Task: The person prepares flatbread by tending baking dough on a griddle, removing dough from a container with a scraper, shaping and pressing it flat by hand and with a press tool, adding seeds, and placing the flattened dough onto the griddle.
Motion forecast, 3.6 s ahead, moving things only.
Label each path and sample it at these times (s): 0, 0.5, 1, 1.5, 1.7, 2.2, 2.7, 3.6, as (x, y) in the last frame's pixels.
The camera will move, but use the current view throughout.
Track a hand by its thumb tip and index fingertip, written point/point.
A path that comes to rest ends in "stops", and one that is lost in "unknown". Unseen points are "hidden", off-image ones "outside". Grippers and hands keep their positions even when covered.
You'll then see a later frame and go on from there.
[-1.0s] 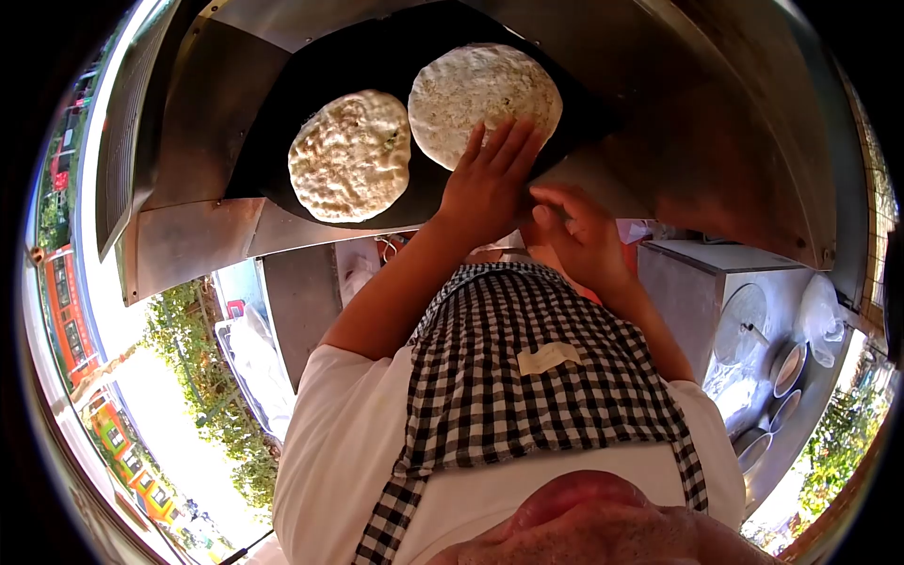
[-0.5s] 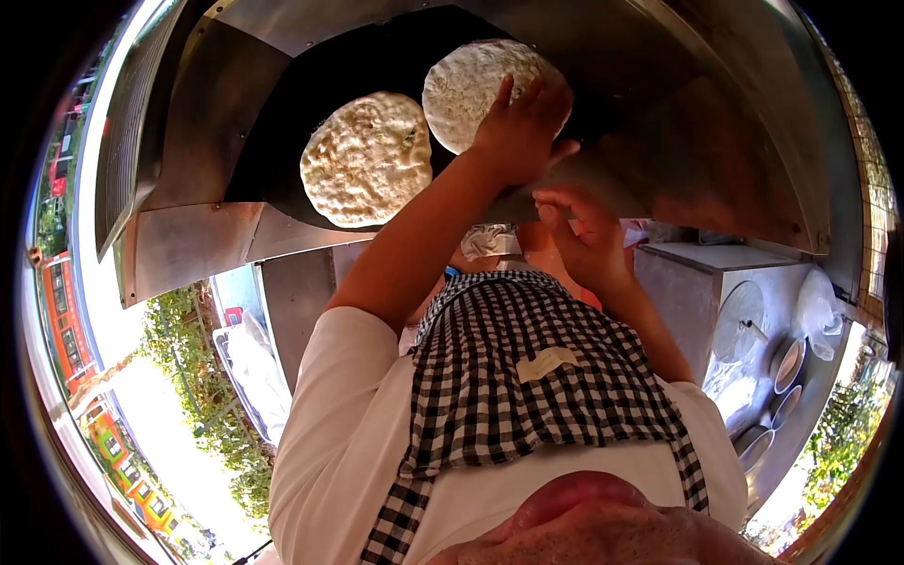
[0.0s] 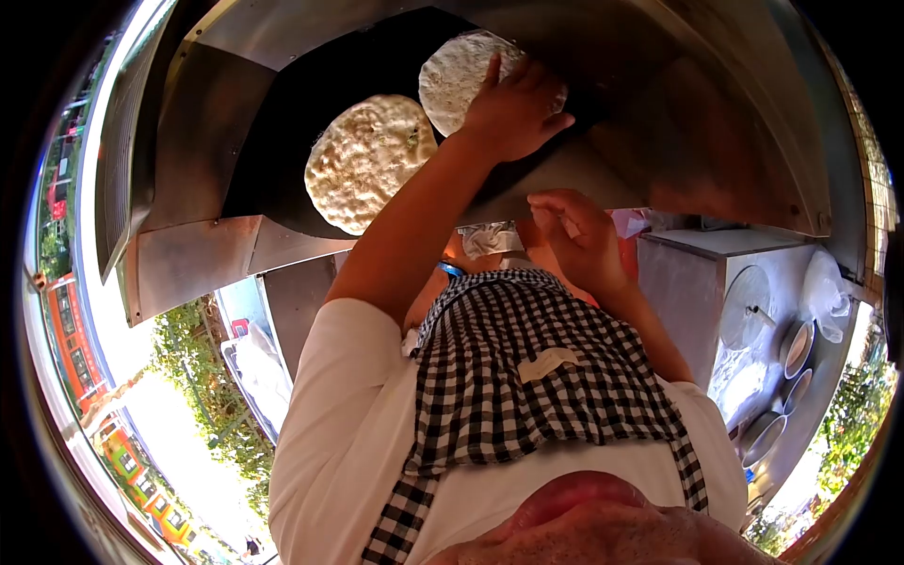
browned bumpy flatbread: (371, 161) (371, 161) (376, 158) (378, 152) (378, 152) (404, 145) (413, 166) (413, 166)
pale round flatbread: (492, 88) (463, 68) stops
left hand: (565, 125)/(560, 81) (499, 139)/(480, 85) (471, 115)/(437, 66) (527, 140)/(512, 81) (539, 130)/(526, 76) (486, 108)/(454, 57) (317, 274)/(290, 245) (373, 393)/(352, 376)
right hand: (538, 215)/(536, 200) (514, 212)/(512, 198) (504, 217)/(500, 204) (497, 224)/(495, 211) (497, 226)/(495, 213) (507, 232)/(507, 219) (466, 287)/(469, 266) (438, 361)/(433, 344)

